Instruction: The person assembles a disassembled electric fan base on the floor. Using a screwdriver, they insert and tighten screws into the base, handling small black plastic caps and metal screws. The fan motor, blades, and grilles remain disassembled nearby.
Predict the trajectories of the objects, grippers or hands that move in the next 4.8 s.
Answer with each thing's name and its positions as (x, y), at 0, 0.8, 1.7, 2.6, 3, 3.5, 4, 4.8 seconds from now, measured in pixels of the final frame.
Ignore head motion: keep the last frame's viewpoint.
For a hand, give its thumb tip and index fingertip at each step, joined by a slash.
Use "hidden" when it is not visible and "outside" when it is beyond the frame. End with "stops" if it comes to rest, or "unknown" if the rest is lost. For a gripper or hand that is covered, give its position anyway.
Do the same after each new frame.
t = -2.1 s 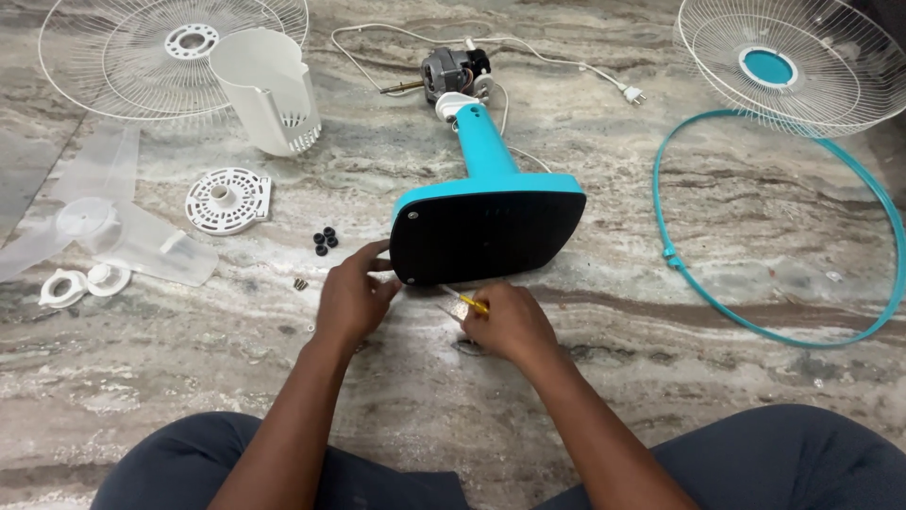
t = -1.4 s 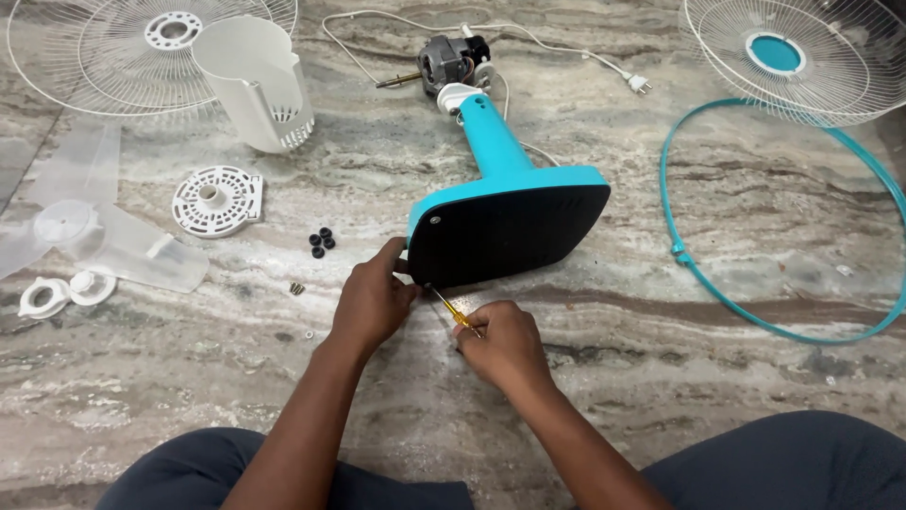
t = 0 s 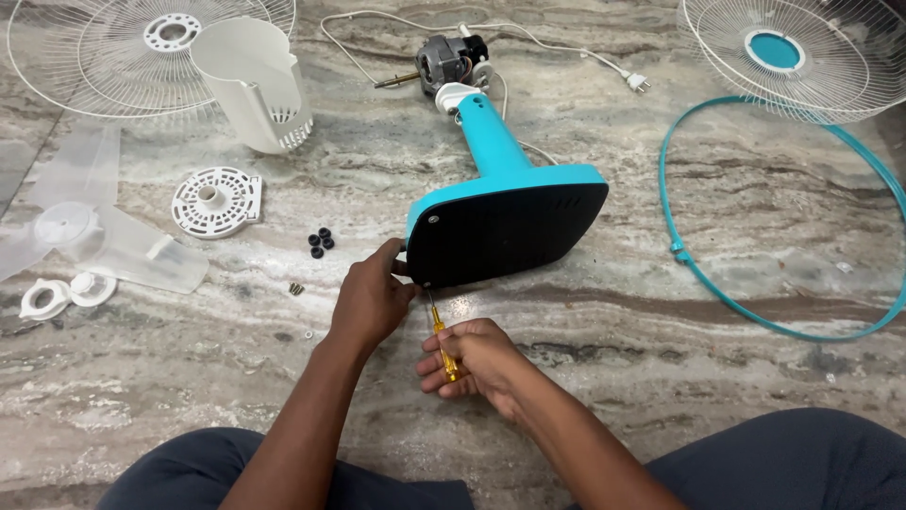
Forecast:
yellow-handled screwdriver: (443, 344) (444, 340) (446, 321) (440, 336) (452, 321) (448, 310) stops
left hand: (415, 292)/(411, 249) (416, 288)/(412, 251) (413, 286)/(407, 248) (421, 290)/(416, 251) (417, 288)/(415, 249) (418, 288)/(415, 250) (418, 288)/(414, 250) (451, 301)/(421, 246)
right hand: (444, 332)/(429, 348) (439, 326)/(430, 346) (434, 332)/(451, 358) (418, 350)/(441, 351) (439, 325)/(459, 337) (451, 321)/(453, 327) (452, 323)/(455, 323) (446, 320)/(455, 313)

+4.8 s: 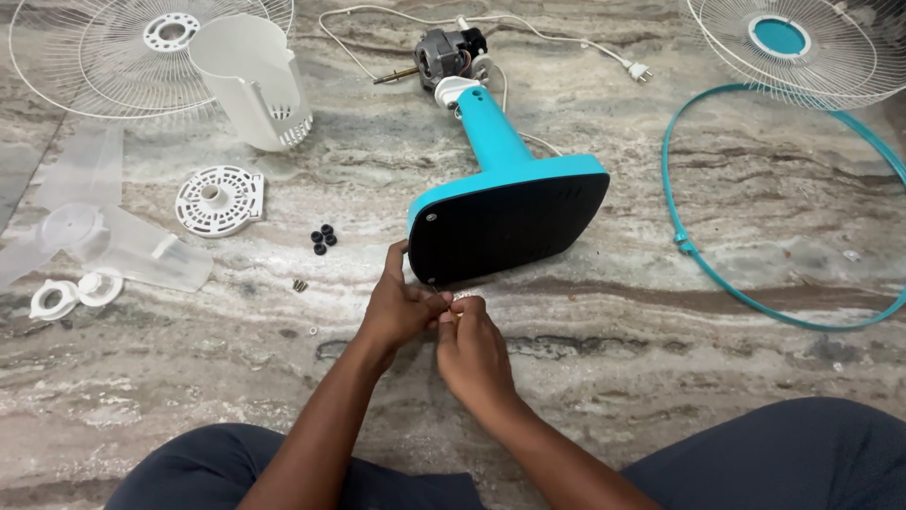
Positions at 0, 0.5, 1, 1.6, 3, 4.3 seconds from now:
yellow-handled screwdriver: (452, 309) (448, 325) (444, 326) stops
right hand: (447, 316)/(456, 309) (450, 343)/(447, 352) (434, 354)/(449, 355) (443, 352)/(441, 356) (435, 350)/(451, 339) (432, 369)/(451, 342)

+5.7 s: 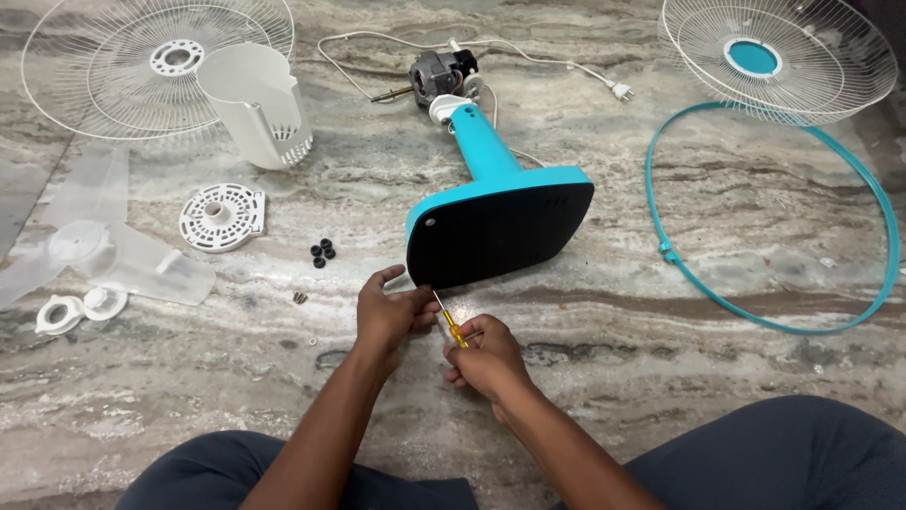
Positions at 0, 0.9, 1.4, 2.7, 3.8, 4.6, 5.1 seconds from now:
yellow-handled screwdriver: (453, 326) (464, 315) (464, 314) (462, 316) (472, 311) (482, 306) (480, 304)
left hand: (428, 290)/(402, 270) (429, 287)/(411, 276) (431, 286)/(417, 275) (429, 285)/(415, 276) (432, 312)/(437, 306) (447, 327)/(448, 315) (460, 324)/(458, 316)
right hand: (448, 349)/(458, 336) (455, 334)/(464, 322) (452, 333)/(462, 322) (450, 336)/(460, 324) (450, 328)/(454, 327) (450, 324)/(452, 324) (456, 319)/(461, 324)

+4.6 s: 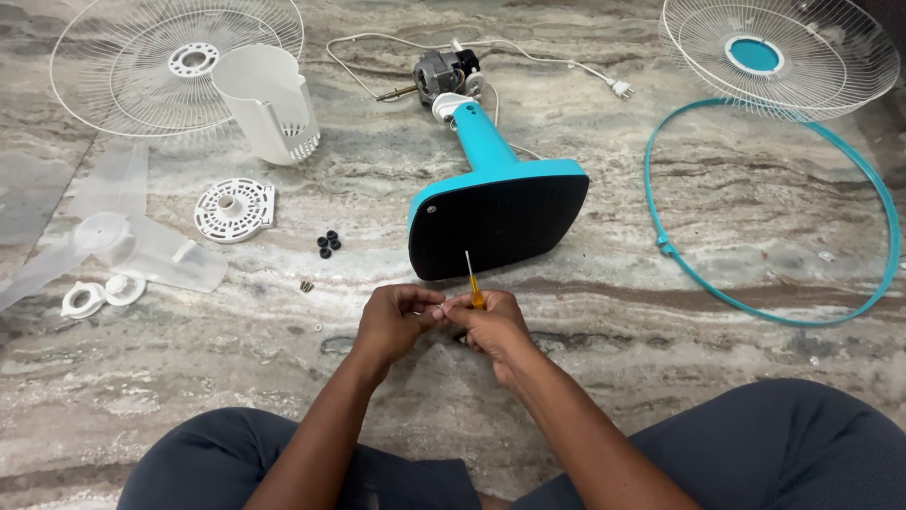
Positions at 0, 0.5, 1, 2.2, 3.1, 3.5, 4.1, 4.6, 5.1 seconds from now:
yellow-handled screwdriver: (476, 292) (475, 291) (482, 287) (477, 287) (474, 283) (511, 280) (497, 291) stops
black plastic cap: (326, 254) (326, 254) (326, 254) (325, 251) (390, 282) (423, 297) (453, 297) (456, 300) (459, 301)
left hand: (443, 312)/(444, 302) (453, 308)/(452, 301) (418, 318)/(416, 324) (327, 264)/(322, 249) (362, 252)/(357, 250) (413, 300)/(417, 298) (441, 293)/(451, 294) (452, 298)/(456, 299) (457, 304)/(455, 298)
right hand: (445, 309)/(447, 309) (451, 305)/(456, 311) (461, 311)/(462, 311) (458, 310)/(460, 310) (451, 305)/(451, 306) (470, 299)/(472, 295) stops

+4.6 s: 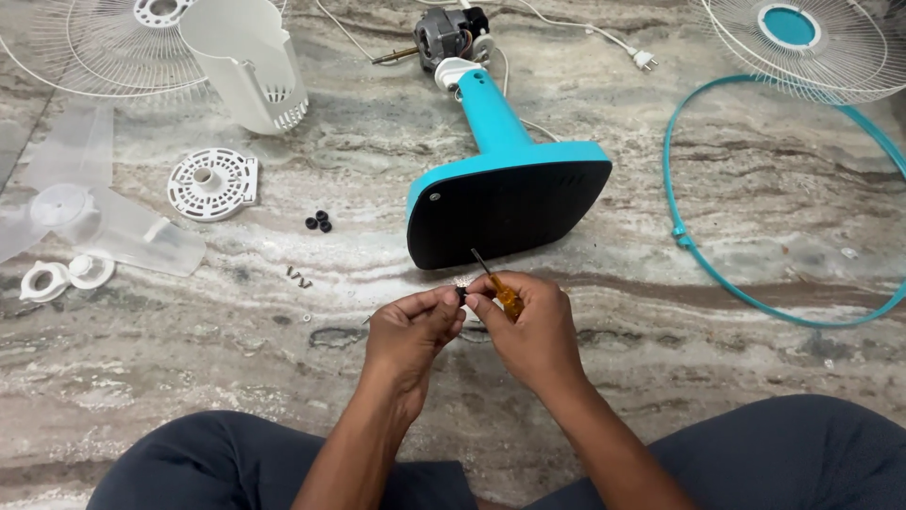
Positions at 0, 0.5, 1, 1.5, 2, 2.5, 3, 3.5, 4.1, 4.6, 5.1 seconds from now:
yellow-handled screwdriver: (501, 290) (508, 290) (503, 296) (504, 291) (506, 291) (518, 286) stops
small metal washer: hidden hidden hidden hidden hidden hidden (426, 302) (445, 297) (470, 292) stops
left hand: (457, 294)/(460, 294) (462, 301)/(460, 293) (457, 299)/(456, 294) (457, 294)/(463, 298) (459, 299)/(460, 302) (456, 294)/(461, 297) (414, 300)/(413, 294) (423, 302)/(424, 305) (464, 291)/(463, 294) stops

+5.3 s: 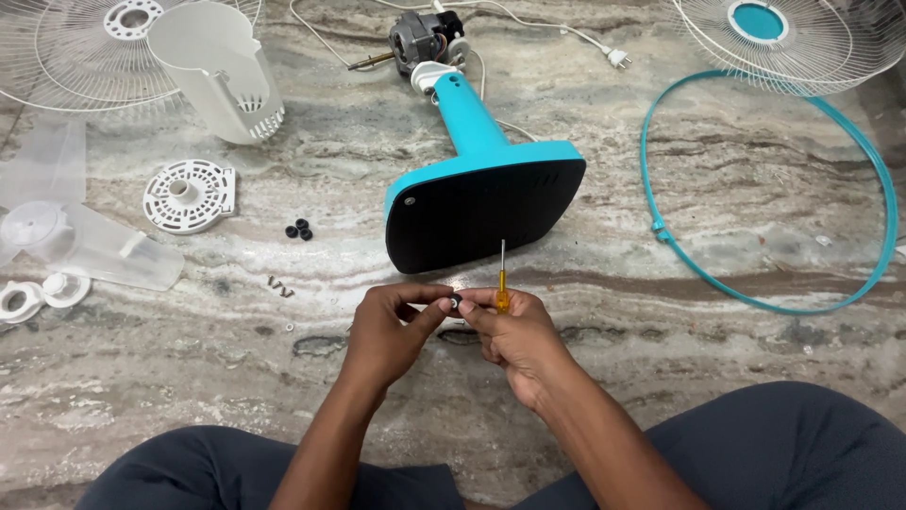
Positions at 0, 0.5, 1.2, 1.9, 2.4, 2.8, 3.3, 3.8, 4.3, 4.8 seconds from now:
yellow-handled screwdriver: (503, 289) (502, 289) (501, 270) (486, 278) (487, 277) (482, 280) (486, 278) (482, 282) (479, 282) (497, 287)
black plastic cap: (454, 303) (453, 298) (435, 293) (437, 293) (436, 294) (435, 297) (437, 294) (437, 295) (436, 297) (444, 291)
small metal washer: (453, 303) (452, 300) (435, 292) (437, 293) (436, 294) (435, 296) (437, 294) (437, 294) (436, 295) (444, 293)
left hand: (451, 305)/(453, 294) (454, 311)/(454, 290) (432, 299)/(435, 279) (432, 300)/(436, 280) (433, 301)/(436, 280) (432, 302)/(438, 282) (433, 303)/(434, 282) (436, 300)/(436, 280) (431, 299)/(435, 282) (444, 301)/(437, 273)
right hand: (462, 303)/(458, 300) (461, 300)/(462, 300) (484, 273)/(484, 269) (466, 285)/(469, 275) (468, 283)/(470, 274) (463, 286)/(465, 278) (465, 285)/(467, 274) (463, 288)/(464, 277) (463, 287)/(462, 277) (473, 281)/(470, 277)

